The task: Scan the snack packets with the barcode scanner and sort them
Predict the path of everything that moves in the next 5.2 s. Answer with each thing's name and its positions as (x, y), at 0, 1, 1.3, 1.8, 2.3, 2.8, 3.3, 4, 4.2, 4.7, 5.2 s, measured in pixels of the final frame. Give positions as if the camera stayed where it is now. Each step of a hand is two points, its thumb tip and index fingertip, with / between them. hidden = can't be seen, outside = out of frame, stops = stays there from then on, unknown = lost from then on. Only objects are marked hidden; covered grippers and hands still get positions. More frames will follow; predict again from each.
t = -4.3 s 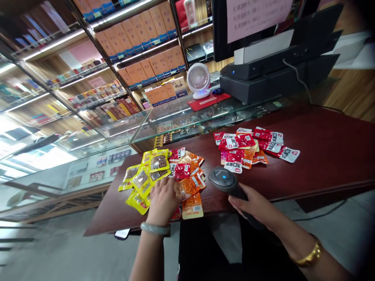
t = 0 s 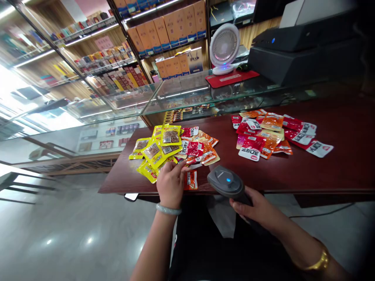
black barcode scanner: (231, 188) (277, 187) (293, 184) (267, 192) (229, 204) (240, 200) (258, 183) (263, 160) (254, 160) (249, 162) (260, 159)
red and white snack packet: (189, 180) (243, 153) (275, 136) (300, 148) stops
large orange snack packet: (165, 184) (165, 184) (165, 184) (165, 184) (186, 181) (205, 161) (227, 148) (283, 126) stops
red snack packet with white label: (192, 148) (192, 148) (192, 148) (192, 148) (192, 148) (192, 148) (192, 148) (192, 148) (194, 147) (198, 142) (225, 142)
left hand: (186, 168)/(184, 161) (238, 162)/(230, 139) (271, 141)/(262, 116) (203, 177)/(199, 158) (179, 184)/(179, 174) (204, 162)/(196, 166) (227, 149)/(216, 154) (218, 140)/(216, 135) (200, 148)/(195, 141) (199, 143)/(194, 141) (217, 142)/(216, 141)
right hand: (230, 205)/(231, 201) (282, 205)/(273, 202) (294, 198)/(285, 199) (266, 207)/(262, 207) (231, 223)/(228, 216) (242, 220)/(239, 211) (261, 198)/(253, 190) (260, 165)/(258, 168) (251, 167)/(249, 170) (247, 170)/(244, 170) (258, 166)/(252, 167)

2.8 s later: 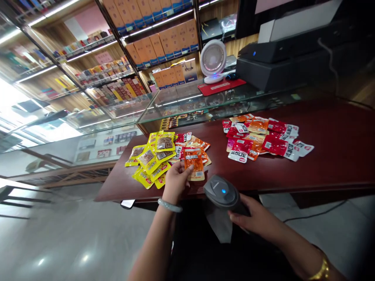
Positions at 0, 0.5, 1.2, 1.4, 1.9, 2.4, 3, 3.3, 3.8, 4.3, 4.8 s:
black barcode scanner: (226, 199) (242, 182) (247, 161) (239, 161) (234, 163) (243, 160) (247, 164) (241, 164) (238, 165) (236, 166) (243, 163)
large orange snack packet: (194, 164) (216, 151) (264, 129) (264, 129) (264, 129) (264, 129) (264, 129) (264, 129) (264, 129) (264, 129) hidden
red snack packet with white label: (180, 153) (180, 153) (180, 153) (183, 151) (190, 146) (214, 145) (265, 127) stops
small orange snack packet: hidden hidden hidden hidden hidden hidden hidden (199, 160) (199, 160) (207, 155) (217, 140)
left hand: (194, 166)/(188, 170) (215, 152)/(206, 157) (209, 144)/(208, 139) (193, 153)/(188, 146) (191, 147)/(186, 146) (207, 146)/(207, 145) (223, 134)/(222, 130) (198, 149)/(194, 145) (201, 164)/(190, 158) (207, 164)/(199, 160) (218, 149)/(211, 147)
right hand: (227, 217)/(226, 210) (243, 195)/(239, 190) (243, 166)/(244, 168) (236, 167)/(236, 170) (231, 170)/(231, 171) (240, 166)/(238, 168) (246, 169)/(242, 169) (239, 172)/(237, 172) (235, 174)/(234, 173) (234, 175)/(232, 174) (243, 172)/(238, 171)

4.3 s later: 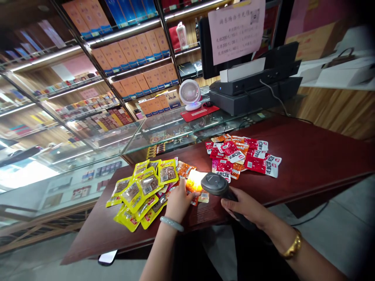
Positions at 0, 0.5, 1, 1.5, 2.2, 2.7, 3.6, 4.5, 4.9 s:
black barcode scanner: (221, 190) (226, 186) (230, 187) (229, 192) (226, 181) (223, 181) (221, 177) (207, 183) (207, 185)
small orange snack packet: (195, 181) (201, 165) (225, 157) (225, 157) (225, 157) hidden hidden hidden hidden
small orange snack packet: (200, 197) (200, 197) (200, 197) (202, 180) (213, 154) (222, 156) stops
orange snack packet: (185, 169) (185, 169) (185, 169) (185, 169) (185, 169) (187, 171) (201, 153) (222, 147) (222, 147)
left hand: (196, 191)/(188, 187) (204, 173)/(197, 172) (201, 173)/(192, 169) (193, 180)/(191, 181) (206, 155)/(208, 158) (183, 171)/(185, 166) (204, 148)/(203, 151) (165, 171)/(160, 175) (174, 172)/(165, 172)
right hand: (220, 200)/(219, 199) (226, 196)/(224, 195) (229, 197)/(228, 195) (229, 203)/(228, 201) (225, 191)/(224, 190) (221, 187)/(220, 187) (219, 183)/(218, 184) (206, 192)/(209, 192) (206, 193)/(209, 193)

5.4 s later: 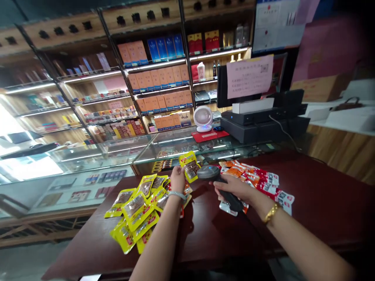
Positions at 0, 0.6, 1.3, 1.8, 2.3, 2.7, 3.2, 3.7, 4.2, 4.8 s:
black barcode scanner: (217, 180) (210, 180) (211, 186) (212, 182) (222, 170) (223, 170) (220, 173) (215, 181) (216, 180) (216, 198)
small red and white snack packet: hidden hidden (181, 181) (185, 170) (200, 168) (201, 169) (212, 178) hidden hidden hidden
yellow snack packet: (190, 166) (189, 162) (203, 167) stops
small orange snack packet: hidden hidden hidden hidden hidden hidden (185, 181) (188, 172) (189, 171) (202, 186)
left hand: (184, 168)/(184, 170) (188, 169)/(189, 170) (182, 185)/(179, 175) (183, 175)/(187, 168) (192, 175)/(201, 171) (195, 177)/(204, 171) (184, 179)/(180, 174) (179, 171)/(178, 173) (182, 169)/(180, 173) (190, 180)/(191, 177)
right hand: (214, 184)/(216, 187) (205, 184)/(211, 188) (207, 191)/(213, 194) (207, 187)/(212, 191) (218, 171)/(219, 178) (219, 170)/(219, 179) (216, 174)/(217, 180) (211, 183)/(214, 188) (212, 182)/(214, 188) (211, 203)/(215, 208)

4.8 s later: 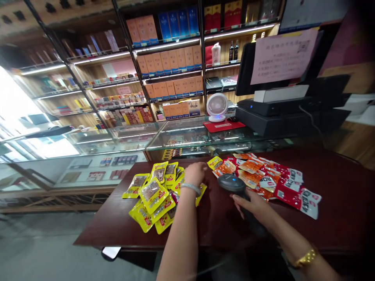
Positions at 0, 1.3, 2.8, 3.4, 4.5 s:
black barcode scanner: (237, 190) (230, 209) (240, 217) (241, 217) (270, 214)
yellow snack packet: (199, 192) (191, 198) (232, 180) stops
orange snack packet: hidden hidden (193, 194) (198, 195) (235, 180)
left hand: (204, 169)/(205, 166) (185, 198)/(187, 188) (188, 197)/(185, 181) (195, 200)/(193, 182) (227, 175)/(226, 179)
right hand: (232, 194)/(234, 199) (226, 215)/(230, 221) (236, 226)/(240, 229) (237, 226)/(239, 230) (262, 221)/(263, 224)

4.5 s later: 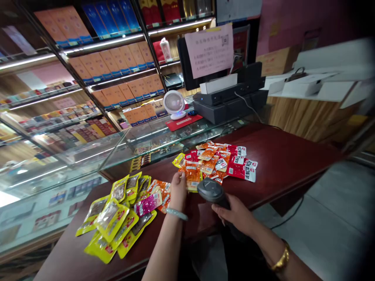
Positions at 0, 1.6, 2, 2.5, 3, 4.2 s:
black barcode scanner: (217, 197) (205, 205) (208, 202) (214, 193) (221, 189) (202, 199)
orange snack packet: (192, 175) (222, 161) (222, 161) (222, 161) hidden hidden
large orange snack packet: (163, 195) hidden (175, 187) (183, 187) (205, 170) (205, 170)
magenta snack packet: (148, 204) (148, 204) (148, 204) (148, 204) (148, 204) (178, 192)
right hand: (210, 207)/(214, 207) (199, 217)/(205, 217) (203, 213)/(209, 216) (210, 201)/(213, 205) (216, 195)/(218, 199) (195, 210)/(201, 210)

